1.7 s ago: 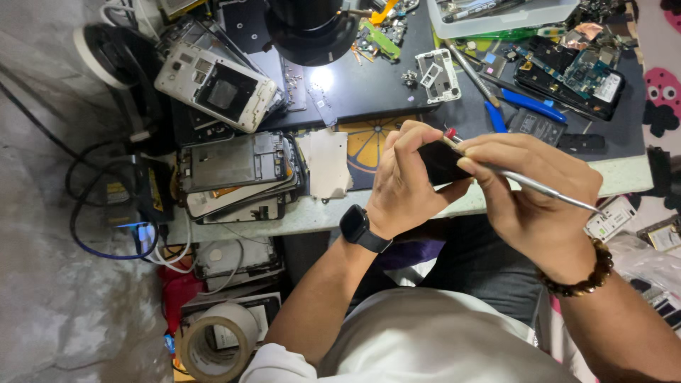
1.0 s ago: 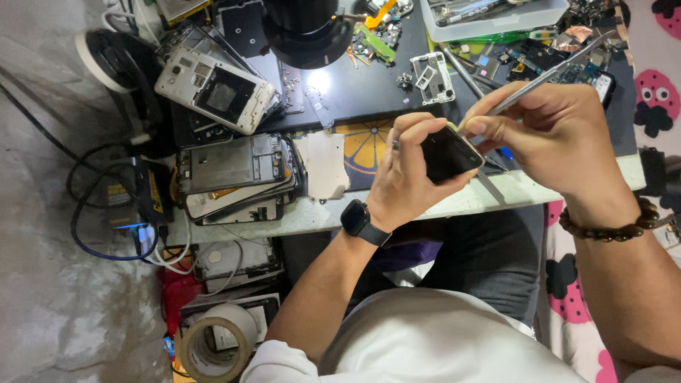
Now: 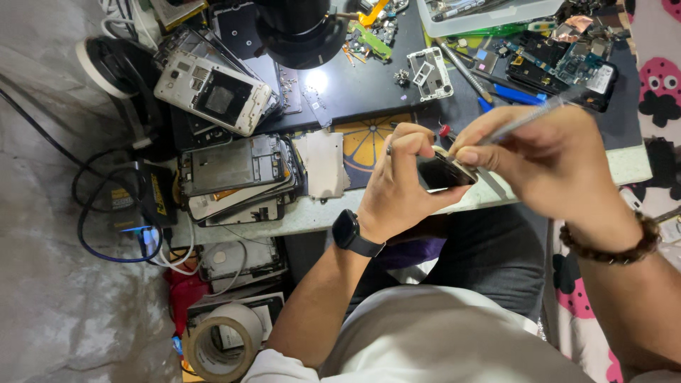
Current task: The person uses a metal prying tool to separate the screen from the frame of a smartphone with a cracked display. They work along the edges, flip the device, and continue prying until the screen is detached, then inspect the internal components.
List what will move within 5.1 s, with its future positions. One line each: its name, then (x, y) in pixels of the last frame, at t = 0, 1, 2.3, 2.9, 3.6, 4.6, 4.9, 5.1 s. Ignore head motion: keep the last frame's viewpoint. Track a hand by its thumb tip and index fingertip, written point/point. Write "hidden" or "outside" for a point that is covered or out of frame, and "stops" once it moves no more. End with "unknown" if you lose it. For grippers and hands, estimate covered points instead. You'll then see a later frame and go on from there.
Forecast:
gold smartphone with cracked screen: (445, 170) (454, 171) (453, 195) (451, 189) (451, 169) (449, 154) (443, 153) (442, 153)
metal prying tool: (518, 122) (550, 140) (549, 188) (566, 211) (551, 141) (543, 95) (567, 127) (563, 134)
left hand: (467, 188)/(424, 149) (468, 187)/(438, 148) (460, 201)/(438, 185) (458, 195)/(435, 169) (463, 183)/(443, 145) (467, 163)/(458, 126) (459, 161)/(449, 128) (458, 162)/(448, 126)
right hand: (472, 155)/(468, 153) (481, 157)/(480, 149) (481, 195)/(483, 192) (494, 193)/(498, 187) (499, 158)/(495, 162) (486, 121)/(481, 120) (497, 142)/(497, 142) (491, 146)/(490, 146)

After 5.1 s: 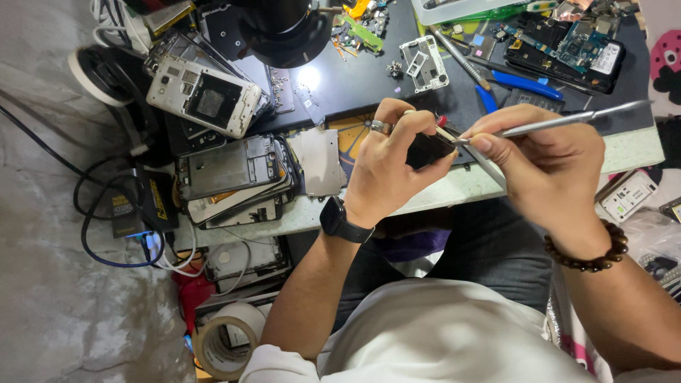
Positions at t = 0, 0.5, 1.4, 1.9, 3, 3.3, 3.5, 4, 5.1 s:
gold smartphone with cracked screen: (431, 147) (429, 146) (426, 145) (414, 143) (404, 126) (403, 127) (402, 128) (397, 128) (390, 135)
metal prying tool: (553, 122) (544, 127) (535, 108) (520, 97) (506, 128) (503, 136) (495, 134) (490, 117) (479, 130)
left hand: (449, 155)/(433, 119) (445, 156)/(430, 120) (444, 155)/(426, 119) (441, 158)/(424, 128) (419, 133)/(405, 95) (419, 134)/(404, 95) (419, 137)/(403, 99) (416, 144)/(397, 103) (373, 102)/(380, 90)
right hand: (479, 137)/(479, 138) (472, 137)/(472, 142) (468, 134)/(470, 138) (460, 127)/(462, 130) (453, 122)/(455, 123) (442, 125)/(447, 119) (440, 128)/(442, 124) (444, 124)/(443, 121) (423, 123)/(426, 118)

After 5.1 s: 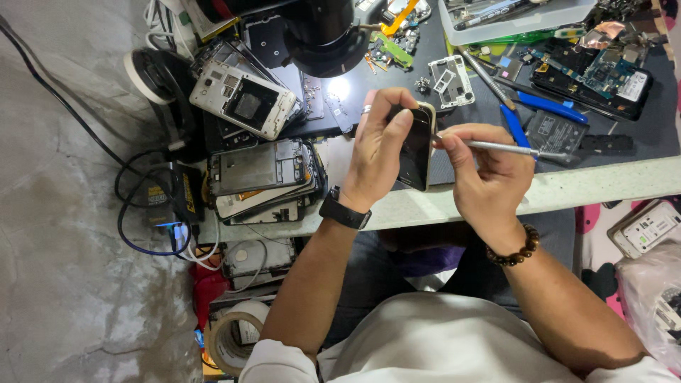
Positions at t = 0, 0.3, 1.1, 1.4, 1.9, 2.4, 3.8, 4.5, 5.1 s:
gold smartphone with cracked screen: (416, 147) (417, 147) (421, 169) (415, 165) (414, 169) (413, 174) (417, 184) (438, 150) (438, 157)
metal prying tool: (504, 148) (508, 160) (505, 200) (496, 193) (495, 187) (514, 200) (491, 234) (503, 190) (496, 192)
left hand: (403, 114)/(410, 104) (427, 160)/(415, 122) (436, 184)/(420, 151) (423, 187)/(414, 149) (430, 188)/(409, 158) (434, 184)/(410, 162) (441, 201)/(417, 175) (458, 157)/(445, 128) (453, 162)/(444, 138)
right hand: (450, 137)/(452, 133) (452, 155)/(452, 151) (452, 186)/(455, 179) (444, 181)/(447, 174) (441, 186)/(445, 179) (464, 189)/(466, 184) (446, 205)/(453, 197) (453, 177)/(458, 168) (447, 187)/(448, 179)

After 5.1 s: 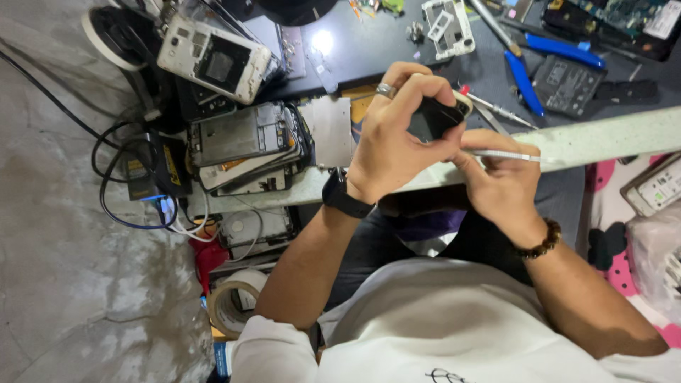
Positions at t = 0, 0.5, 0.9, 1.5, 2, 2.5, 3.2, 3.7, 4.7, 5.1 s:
gold smartphone with cracked screen: (438, 118) (428, 126) (421, 132) (416, 134) (417, 136) (420, 137) (429, 146) (420, 145) (429, 142) (440, 138)
metal prying tool: (505, 155) (504, 146) (495, 149) (528, 165) (526, 151) (519, 158) (562, 163) (530, 139) (542, 140) (525, 218)
left hand: (456, 123)/(445, 96) (449, 133)/(434, 103) (444, 141)/(421, 104) (444, 154)/(399, 105) (440, 158)/(403, 109) (444, 156)/(415, 110) (446, 167)/(418, 109) (433, 166)/(406, 109) (442, 167)/(417, 107) (444, 164)/(424, 103)
right hand: (451, 151)/(452, 143) (452, 148)/(452, 144) (448, 151)/(446, 147) (453, 154)/(462, 143) (452, 154)/(460, 149) (450, 138)/(462, 133) (481, 146)/(489, 141) (454, 151)/(460, 147) (491, 146)/(497, 144) (493, 185)/(502, 175)

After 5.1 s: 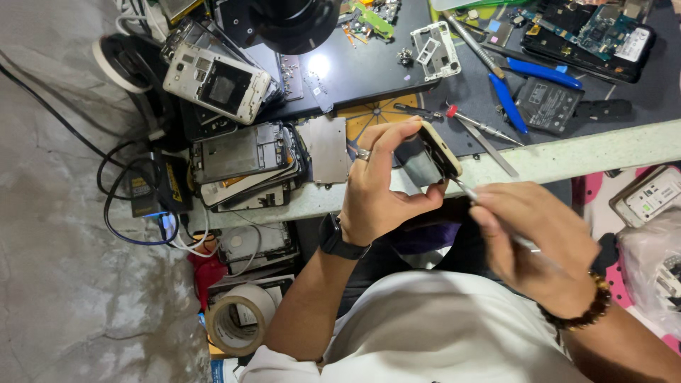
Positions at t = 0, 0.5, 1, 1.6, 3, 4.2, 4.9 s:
gold smartphone with cracked screen: (430, 156) (427, 163) (423, 169) (418, 165) (427, 140) (424, 139) (408, 160)
metal prying tool: (511, 231) (491, 234) (484, 232) (484, 214) (481, 163) (477, 153) (479, 133)
left hand: (435, 180)/(414, 124) (432, 188)/(413, 130) (431, 189)/(403, 135) (423, 194)/(388, 145) (419, 182)/(400, 122) (416, 182)/(396, 118) (385, 152)/(393, 146)
right hand: (481, 200)/(489, 192) (459, 202)/(466, 192) (444, 202)/(451, 192) (449, 192)/(456, 185) (457, 158)/(454, 160) (459, 149)/(458, 152) (460, 136)/(454, 140)

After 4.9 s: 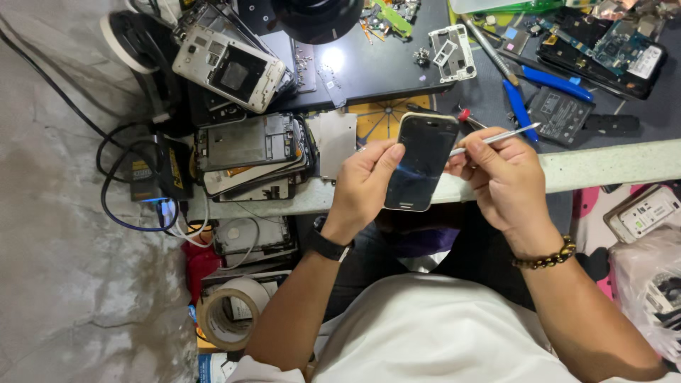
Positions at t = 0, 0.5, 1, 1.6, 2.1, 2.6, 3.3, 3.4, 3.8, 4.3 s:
gold smartphone with cracked screen: (420, 162) (409, 137) (406, 128) (405, 125) (391, 126) (395, 119) (430, 160) (430, 159) (417, 132) (432, 148)
metal prying tool: (495, 138) (480, 102) (473, 74) (472, 80) (463, 119) (439, 127) (440, 132) (440, 133) (441, 137) hidden
left hand: (398, 152)/(405, 146) (377, 135)/(386, 122) (378, 138)/(386, 124) (389, 148)/(385, 132) (378, 144)/(375, 127) (381, 147)/(372, 126) (415, 200)/(430, 188) (420, 193)/(423, 180) (403, 159)/(388, 132) (401, 148)/(398, 109)
right hand: (476, 140)/(469, 144) (462, 103)/(450, 113) (451, 84)/(443, 92) (455, 87)/(446, 95) (448, 132)/(460, 128) (444, 149)/(451, 138) (455, 159)/(453, 136) (456, 155)/(454, 129) (410, 171)/(442, 97) (444, 124)/(435, 111)

